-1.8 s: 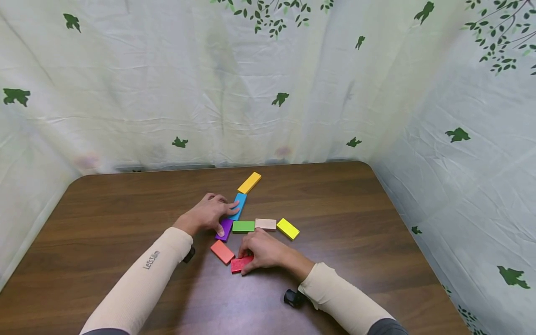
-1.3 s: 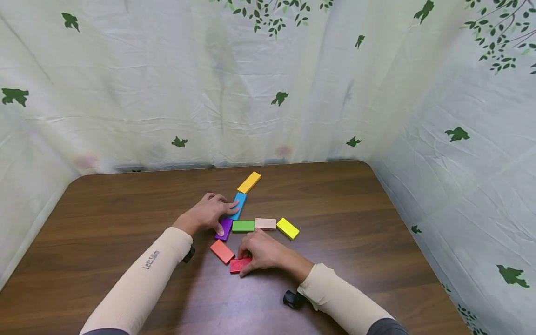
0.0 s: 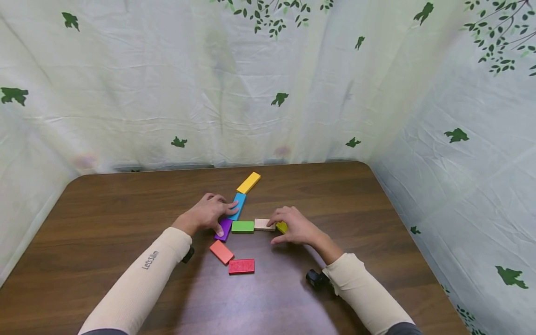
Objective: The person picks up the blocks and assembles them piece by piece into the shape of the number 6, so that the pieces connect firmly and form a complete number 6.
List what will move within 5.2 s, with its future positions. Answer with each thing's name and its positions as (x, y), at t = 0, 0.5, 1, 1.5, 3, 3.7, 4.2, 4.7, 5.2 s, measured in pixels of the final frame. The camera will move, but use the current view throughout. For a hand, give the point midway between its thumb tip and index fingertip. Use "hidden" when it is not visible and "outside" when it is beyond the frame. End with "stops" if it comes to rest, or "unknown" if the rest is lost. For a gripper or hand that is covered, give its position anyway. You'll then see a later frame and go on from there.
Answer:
bright yellow block: (284, 227) (287, 229) (287, 230) (288, 232) (280, 246) (275, 251) (271, 253) (266, 255) (265, 255)
right hand: (261, 236) (274, 233) (279, 231) (278, 233) (271, 247) (264, 252) (260, 255) (256, 256) (255, 257)

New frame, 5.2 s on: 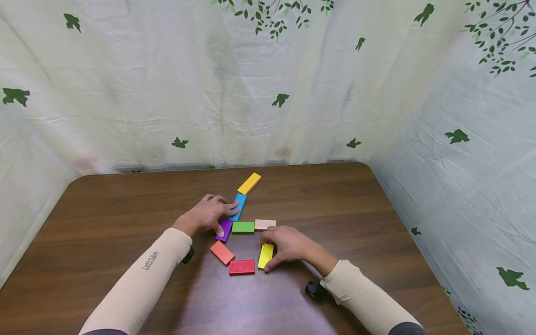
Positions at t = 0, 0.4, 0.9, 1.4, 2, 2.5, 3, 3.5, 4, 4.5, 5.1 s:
right hand: (255, 258) (255, 258) (255, 259) (255, 260) (255, 259) (258, 233) stops

